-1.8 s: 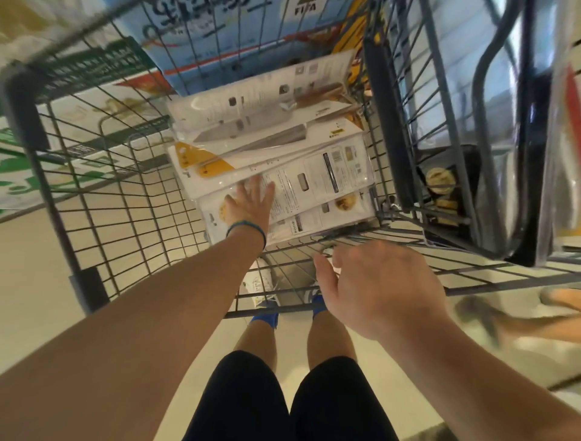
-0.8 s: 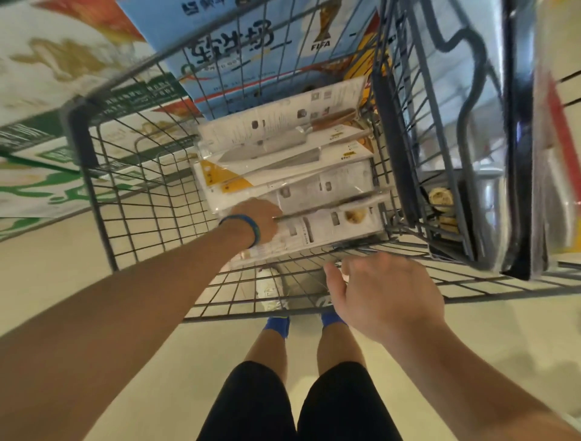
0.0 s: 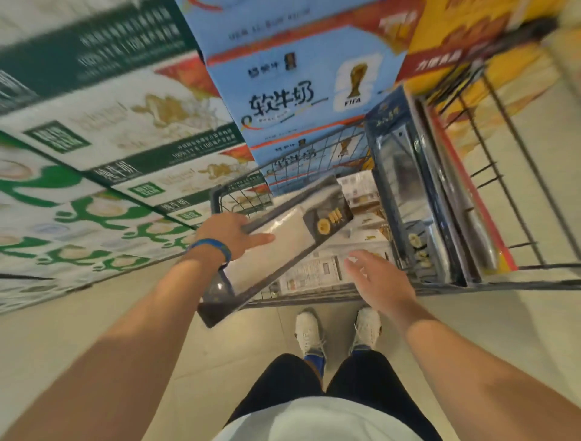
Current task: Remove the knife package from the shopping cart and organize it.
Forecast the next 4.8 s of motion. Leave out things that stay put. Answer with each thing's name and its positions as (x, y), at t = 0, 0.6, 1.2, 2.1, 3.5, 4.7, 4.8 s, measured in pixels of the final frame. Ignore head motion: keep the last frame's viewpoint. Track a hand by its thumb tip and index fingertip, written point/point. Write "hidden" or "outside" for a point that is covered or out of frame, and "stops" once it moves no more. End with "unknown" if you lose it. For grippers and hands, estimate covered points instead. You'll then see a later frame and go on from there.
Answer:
black cleaver package with gold seal: (277, 246) (290, 198) (492, 95) (478, 178) hidden hidden hidden
dark brown cleaver package with red stamp: (322, 271) (322, 271) (322, 271) (322, 271) (322, 271) (341, 265) (342, 265)
left hand: (276, 233)/(241, 238) (315, 185)/(274, 179) (444, 163)/(410, 181) (402, 225)/(398, 237) (335, 285)/(342, 268) (323, 292)/(335, 262) (321, 292)/(335, 262)
right hand: (344, 261)/(347, 253) (347, 198)/(344, 190) outside/(571, 147) (536, 202)/(530, 207) (337, 278)/(347, 288) (337, 279)/(353, 292) (336, 278)/(352, 291)

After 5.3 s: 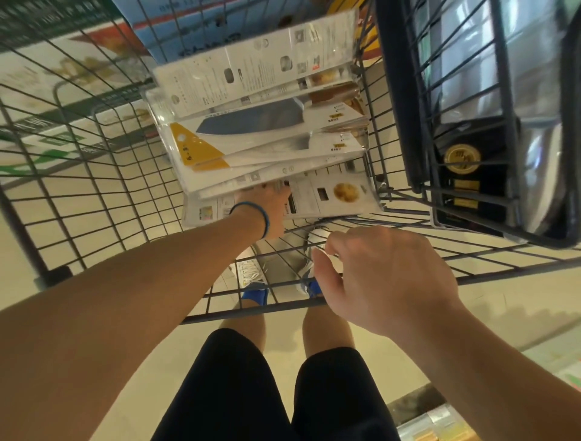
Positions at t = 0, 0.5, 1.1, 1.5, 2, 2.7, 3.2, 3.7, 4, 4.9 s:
dark brown cleaver package with red stamp: (290, 200) (264, 191) (234, 63) outside outside (158, 223) (187, 220) (256, 208) (266, 207) (224, 239)
white and yellow knife package: (277, 153) (277, 153) (277, 153) (277, 153) (277, 153) (277, 153) (277, 153) (277, 153) (277, 153) (284, 143)
white and yellow knife package: (263, 121) (263, 121) (263, 121) (263, 121) (263, 121) (263, 121) (263, 121) (263, 121) (263, 121) (258, 105)
left hand: (271, 223)/(283, 191) (249, 164)/(232, 181) (174, 22)/(136, 75) unknown
right hand: (309, 249)/(331, 258) (317, 250)/(337, 265) (295, 210)/(307, 207) unknown

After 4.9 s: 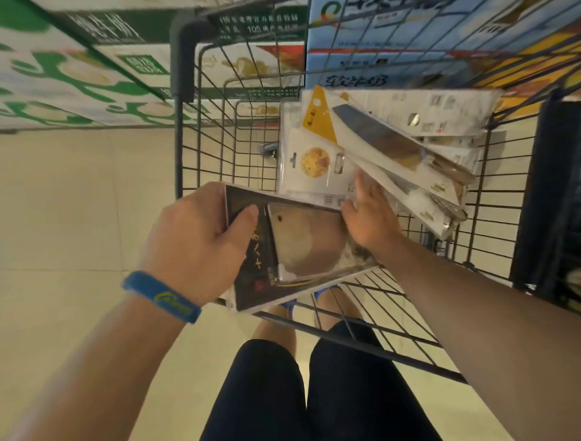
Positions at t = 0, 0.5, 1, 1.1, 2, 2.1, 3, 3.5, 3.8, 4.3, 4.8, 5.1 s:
dark brown cleaver package with red stamp: (300, 246) (213, 241) (165, 259) (166, 240) (177, 219) (176, 222) (197, 219) (203, 214) (206, 213) (204, 220) (194, 222) (193, 213)
navy cleaver package with gold seal: hidden hidden hidden hidden (342, 72) (360, 60) (526, 21) hidden outside outside stops
white and yellow knife package: (395, 186) (390, 181) (395, 181) (398, 180) hidden hidden hidden (377, 166) stops
left hand: (247, 200)/(237, 209) (179, 181)/(172, 178) (137, 202)/(124, 161) (146, 196)/(136, 158) (136, 156)/(89, 119) (132, 152)/(79, 112) (172, 217)/(194, 192) (184, 213)/(189, 193) (181, 225)/(183, 202) (177, 231)/(175, 215) (174, 215)/(164, 225) (179, 209)/(173, 213)
right hand: (343, 196)/(359, 168) (338, 211)/(351, 162) (349, 203)/(361, 176) (348, 200)/(363, 178) (397, 99)/(369, 84) (397, 95)/(375, 63) unknown

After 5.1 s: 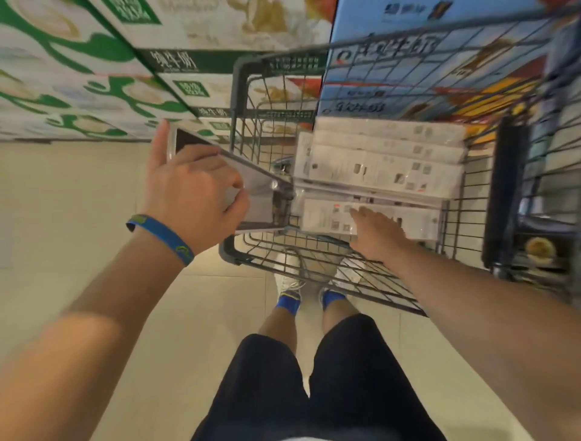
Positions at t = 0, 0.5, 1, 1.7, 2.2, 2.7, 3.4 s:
dark brown cleaver package with red stamp: (245, 191) (244, 177) (241, 174) (234, 176) (238, 187) (233, 195) (194, 227)
black cleaver package with large gold calligraphy: hidden (339, 192) (339, 192) (344, 202) (350, 149) hidden hidden
white and yellow knife package with wooden handle: (368, 221) (374, 206) (377, 147) (341, 188) stops
left hand: (238, 185)/(229, 191) (247, 170)/(235, 171) (244, 180)/(235, 174) (245, 183)/(240, 176) (220, 166)/(194, 98) (197, 177)/(204, 139) (189, 190)/(192, 145)
right hand: (354, 242)/(352, 208) (359, 206)/(357, 204) (383, 134)/(384, 113) (361, 219)/(352, 195) (389, 178)/(379, 168) (392, 175)/(397, 160) (471, 144)/(409, 130)

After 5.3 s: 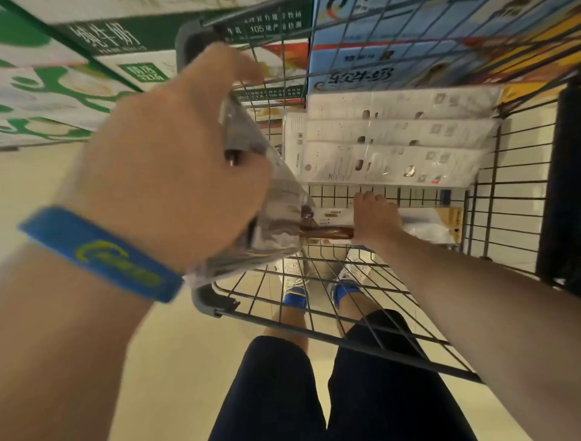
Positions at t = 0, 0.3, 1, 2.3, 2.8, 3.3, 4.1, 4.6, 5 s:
dark brown cleaver package with red stamp: hidden hidden (238, 255) (190, 263) stops
black cleaver package with large gold calligraphy: hidden hidden (174, 246) (97, 306) stops
white and yellow knife package with wooden handle: hidden hidden (380, 207) (380, 180) (375, 207) (379, 209) (405, 187) (386, 191) (380, 206)
white and yellow knife package: (390, 166) (390, 166) (392, 167) (385, 174) (360, 198) (310, 189) (302, 174) (287, 161) (269, 145)

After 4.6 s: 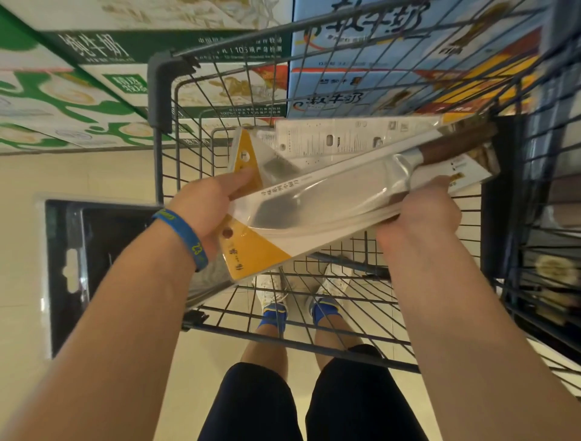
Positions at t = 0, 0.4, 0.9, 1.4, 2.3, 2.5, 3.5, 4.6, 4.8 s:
white and yellow knife package with wooden handle: (359, 195) (354, 208) (280, 194) (267, 173) (256, 190) (249, 197) (258, 212) (246, 193) (244, 196)
white and yellow knife package: (268, 164) (251, 147) (295, 173) (289, 177) (265, 172) (253, 176) (248, 195) (237, 164) (222, 175)
white and yellow knife package: (372, 183) (372, 183) (372, 183) (372, 183) (301, 182) (303, 186) (253, 194) (239, 202) (243, 195)
white and yellow knife package: (350, 135) (350, 135) (350, 135) (350, 135) (350, 135) (350, 135) (333, 148) (270, 182) (257, 204)
left hand: (250, 165)/(262, 183) (243, 167)/(260, 172) (222, 156)/(247, 166) (282, 174)/(279, 187) (278, 196)/(276, 206) (273, 199)/(272, 203) (266, 189)/(262, 210) (312, 199)/(292, 195) (279, 201)/(264, 200)
right hand: (435, 181)/(413, 183) (421, 220)/(423, 219) (328, 227)/(320, 228) (324, 218)/(321, 236) (296, 198)/(302, 164) (291, 219)/(289, 173) (348, 162)/(342, 142) (293, 145)/(269, 166) (275, 168)/(267, 162)

